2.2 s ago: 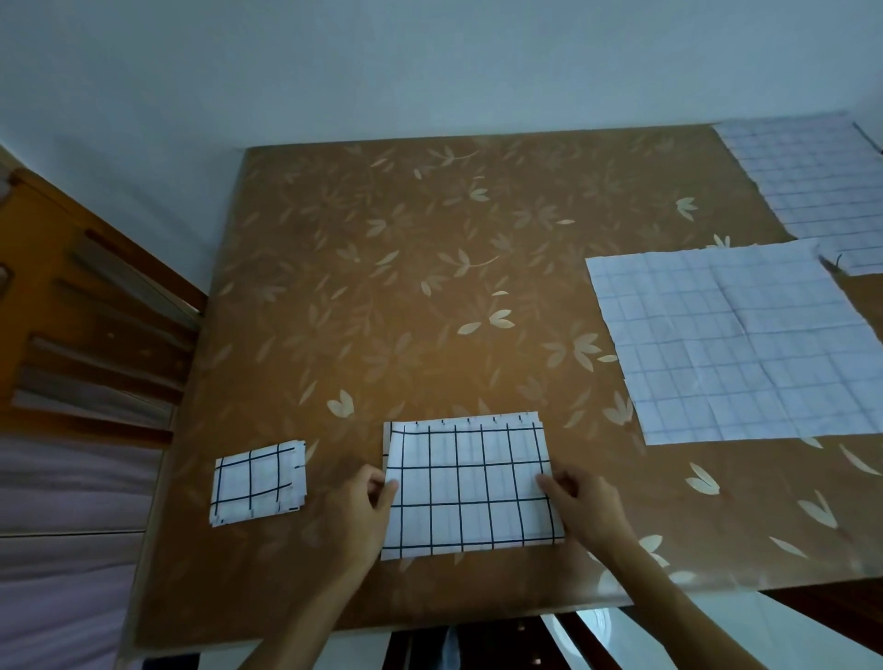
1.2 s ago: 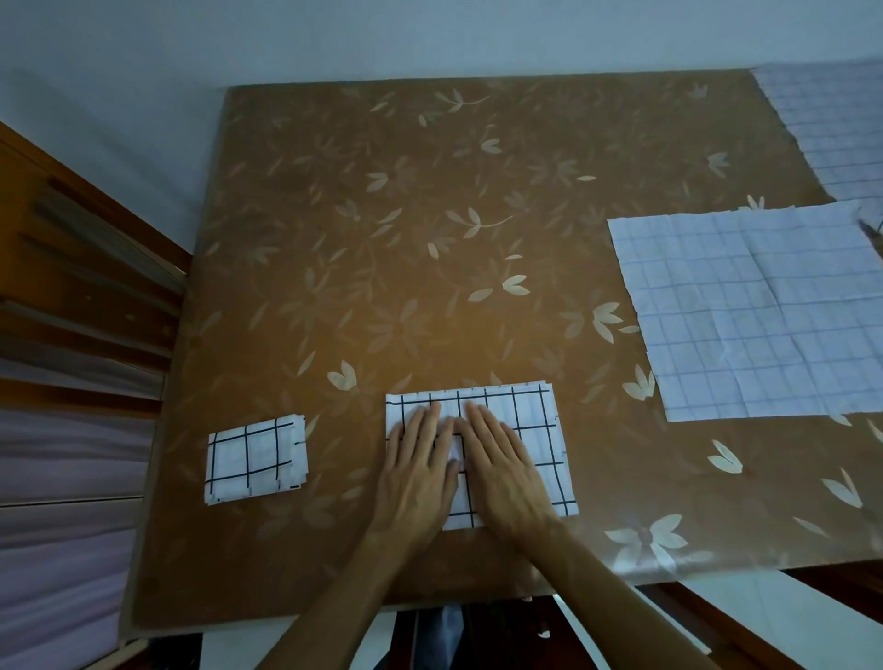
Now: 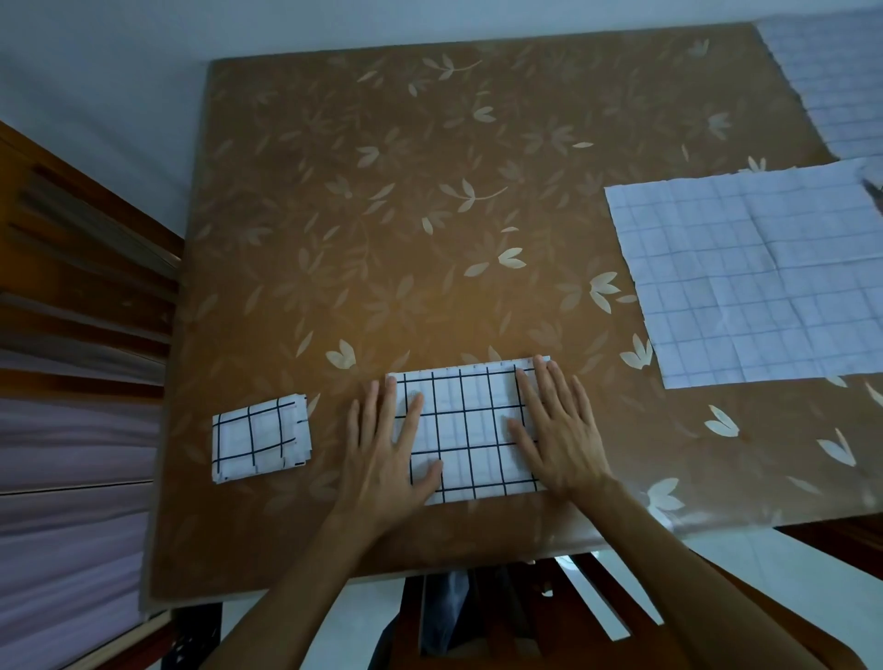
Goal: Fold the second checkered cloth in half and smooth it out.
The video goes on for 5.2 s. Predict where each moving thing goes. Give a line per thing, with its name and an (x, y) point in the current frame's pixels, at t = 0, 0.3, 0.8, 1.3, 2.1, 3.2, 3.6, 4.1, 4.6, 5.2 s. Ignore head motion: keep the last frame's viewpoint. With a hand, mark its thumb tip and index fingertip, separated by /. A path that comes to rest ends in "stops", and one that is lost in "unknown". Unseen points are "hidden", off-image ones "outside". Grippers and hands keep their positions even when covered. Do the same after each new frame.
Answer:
white checkered cloth: (472, 430) (473, 432) (475, 433) (498, 419) (454, 436) (472, 422) (477, 420) (473, 416) (466, 419) (476, 424)
left hand: (438, 459)/(416, 392) (518, 508)/(512, 481) (537, 479)/(535, 471) (509, 476)/(519, 465) (420, 467)/(424, 450) (411, 434)/(402, 426) (418, 462)/(427, 426) (436, 446)/(446, 400) (447, 427)/(433, 375) (451, 430)/(441, 373)
right hand: (514, 417)/(527, 372) (560, 431)/(546, 414) (589, 488)/(565, 446) (574, 479)/(582, 479) (512, 460)/(504, 437) (526, 425)/(544, 453) (529, 424)/(550, 412) (477, 442)/(474, 414) (476, 430)/(493, 380) (479, 395)/(483, 367)

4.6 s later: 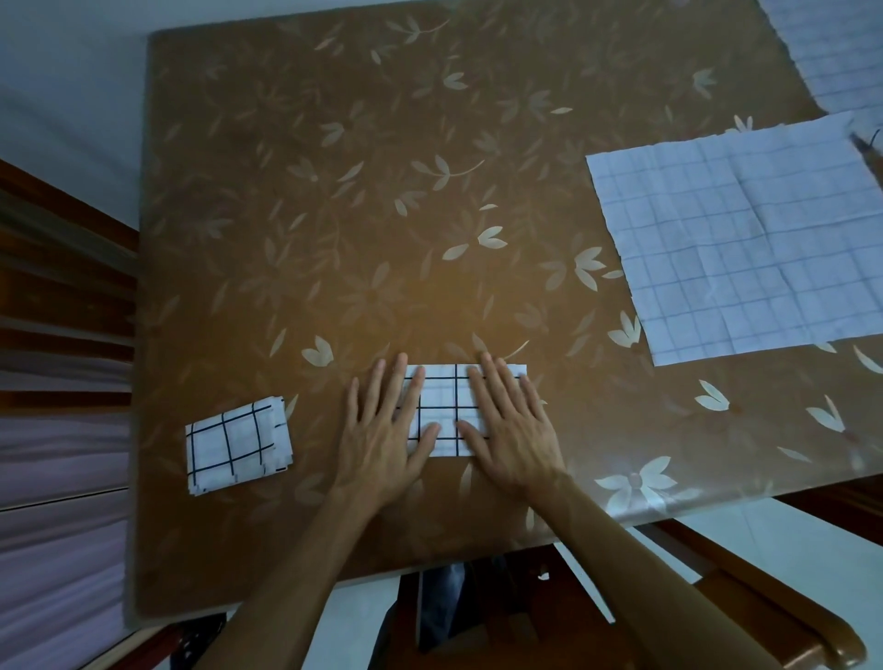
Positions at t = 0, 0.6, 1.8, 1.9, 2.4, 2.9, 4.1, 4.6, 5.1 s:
white checkered cloth: (453, 410) (464, 414) (453, 418) (452, 419) (456, 443) (452, 439) (420, 412) stops
left hand: (432, 420)/(415, 367) (437, 424)/(423, 365) (413, 422)/(417, 419) (408, 425)/(414, 423) (396, 426)/(413, 420) (409, 432)/(411, 411) (391, 430)/(401, 386) (392, 439)/(383, 386) (397, 440)/(386, 389)
right hand: (463, 421)/(478, 369) (464, 385)/(467, 355) (484, 417)/(467, 403) (485, 416)/(469, 399) (510, 414)/(493, 437) (473, 433)/(469, 406) (430, 424)/(423, 381) (440, 421)/(447, 368) (432, 427)/(440, 378)

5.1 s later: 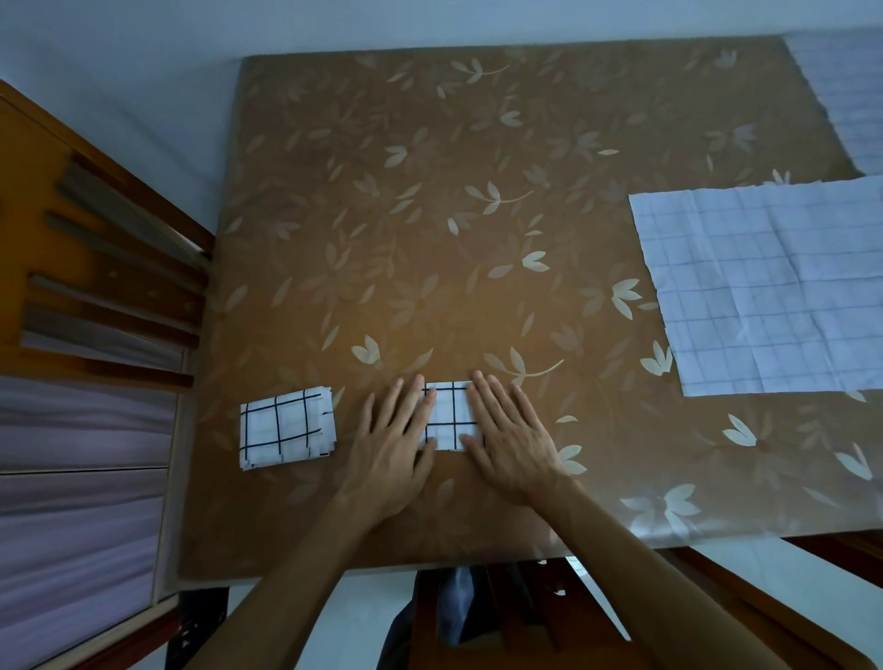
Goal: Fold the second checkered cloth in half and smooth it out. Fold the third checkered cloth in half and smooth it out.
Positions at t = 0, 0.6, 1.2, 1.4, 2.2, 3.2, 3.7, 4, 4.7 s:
white checkered cloth: (450, 416) (474, 414) (458, 416) stops
white checkered cloth: (780, 285) (780, 285) (780, 285) (780, 285) (762, 283) (712, 362) (696, 389) (704, 391) (705, 353)
left hand: (434, 439)/(427, 391) (476, 431)/(479, 411) (790, 504)/(771, 472) (835, 497)/(817, 472) (735, 411)/(723, 369) (717, 507)/(732, 438) (763, 536)/(763, 490) (766, 539)/(759, 511) (679, 372)/(655, 394)
right hand: (468, 430)/(477, 386) (579, 434)/(559, 411) outside outside (857, 395)/(828, 361) (819, 490)/(815, 483) (838, 571)/(814, 478) (882, 537)/(841, 505) outside

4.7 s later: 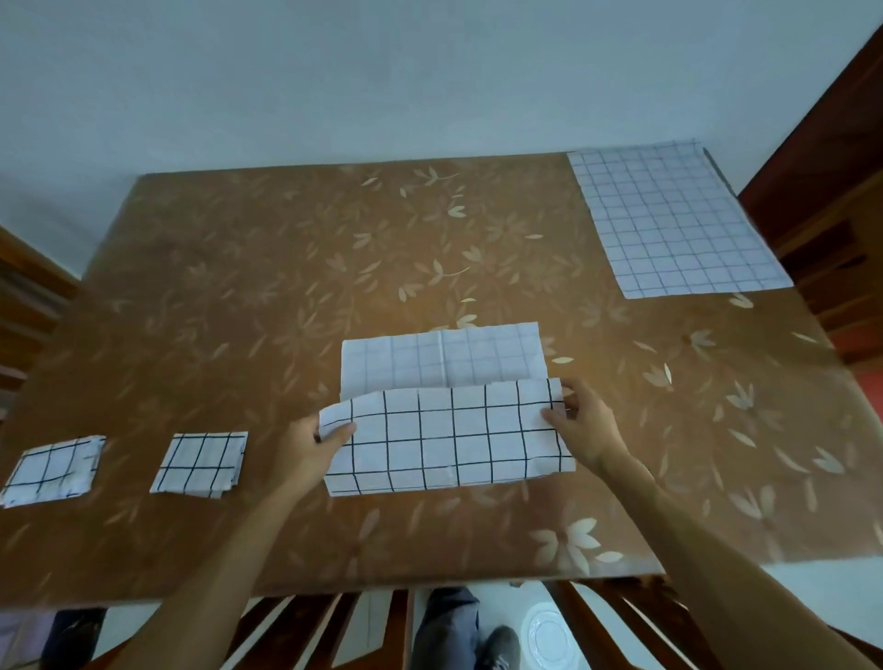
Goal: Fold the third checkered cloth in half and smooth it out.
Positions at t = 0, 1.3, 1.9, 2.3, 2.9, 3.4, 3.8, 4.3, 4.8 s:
white checkered cloth: (446, 412) (439, 380) (441, 382) (446, 379) (532, 383) (492, 412) (490, 455) (465, 417) (461, 442)
left hand: (354, 425)/(335, 444) (436, 409)/(424, 371) (471, 459)/(467, 432) (469, 422)/(463, 423) (480, 393)/(468, 415) (437, 371)/(451, 350) (383, 393)/(380, 367) (387, 406)/(389, 401) (378, 385)/(373, 396)
right hand: (549, 412)/(552, 386) (456, 389)/(464, 357) (505, 383)/(512, 367) (524, 425)/(529, 393) (559, 379)/(588, 323) (553, 422)/(538, 389) (544, 404)/(545, 360) (536, 403)/(534, 395) (539, 375)/(541, 392)

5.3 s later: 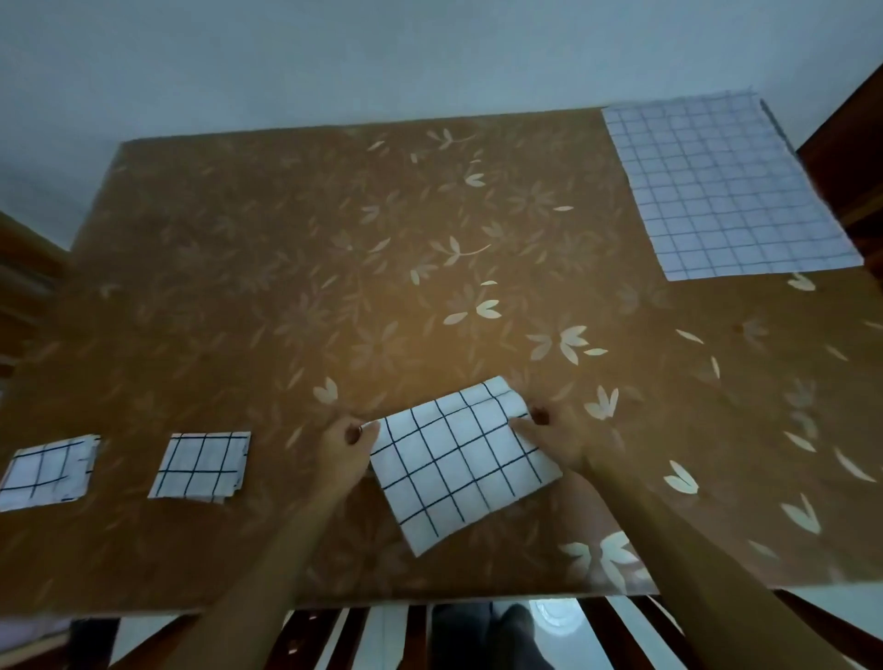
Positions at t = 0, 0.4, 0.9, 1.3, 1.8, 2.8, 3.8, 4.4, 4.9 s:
white checkered cloth: (459, 460) (466, 431) (460, 434) (469, 433) (492, 418) (497, 472) (495, 466) (503, 469) (514, 457)
left hand: (375, 426)/(372, 441) (445, 450)/(439, 419) (440, 474)/(424, 420) (448, 393)/(438, 364) (460, 395)/(469, 383) (439, 420)/(446, 412) (478, 472)/(476, 428) (482, 445)/(474, 426) (513, 431)/(509, 432)
right hand: (512, 420)/(513, 408) (464, 434)/(448, 394) (477, 386)/(483, 351) (529, 407)/(538, 384) (530, 429)/(559, 391) (590, 459)/(550, 427) (486, 475)/(489, 430) (527, 475)/(550, 430) (542, 457)/(583, 414)

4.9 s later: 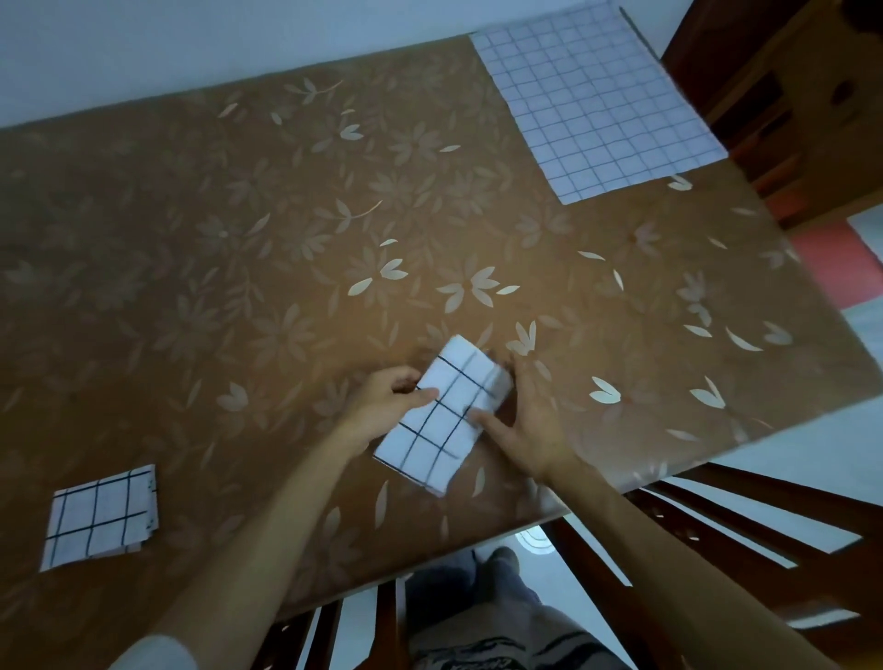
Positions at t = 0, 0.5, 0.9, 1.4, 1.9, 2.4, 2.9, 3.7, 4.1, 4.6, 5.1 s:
white checkered cloth: (444, 413) (417, 407) (410, 417) (398, 446) (376, 433) (356, 430) (354, 435) (352, 435) (347, 436) stops
left hand: (438, 388)/(435, 390) (393, 400)/(402, 380) (376, 423)/(377, 409) (350, 420)/(361, 415) (339, 430)/(336, 411) (327, 439)/(321, 425) (340, 468)/(341, 414) (325, 473)/(313, 429) (324, 481)/(320, 428) (333, 464)/(319, 423) (342, 446)/(342, 431)
right hand: (470, 406)/(503, 354) (447, 398)/(442, 386) (440, 410)/(432, 400) (437, 402)/(426, 415) (396, 413)/(394, 382) (382, 434)/(384, 385) (374, 435)/(353, 391) (380, 455)/(383, 402) (371, 456)/(377, 410) (357, 461)/(360, 408) (418, 435)/(407, 396)

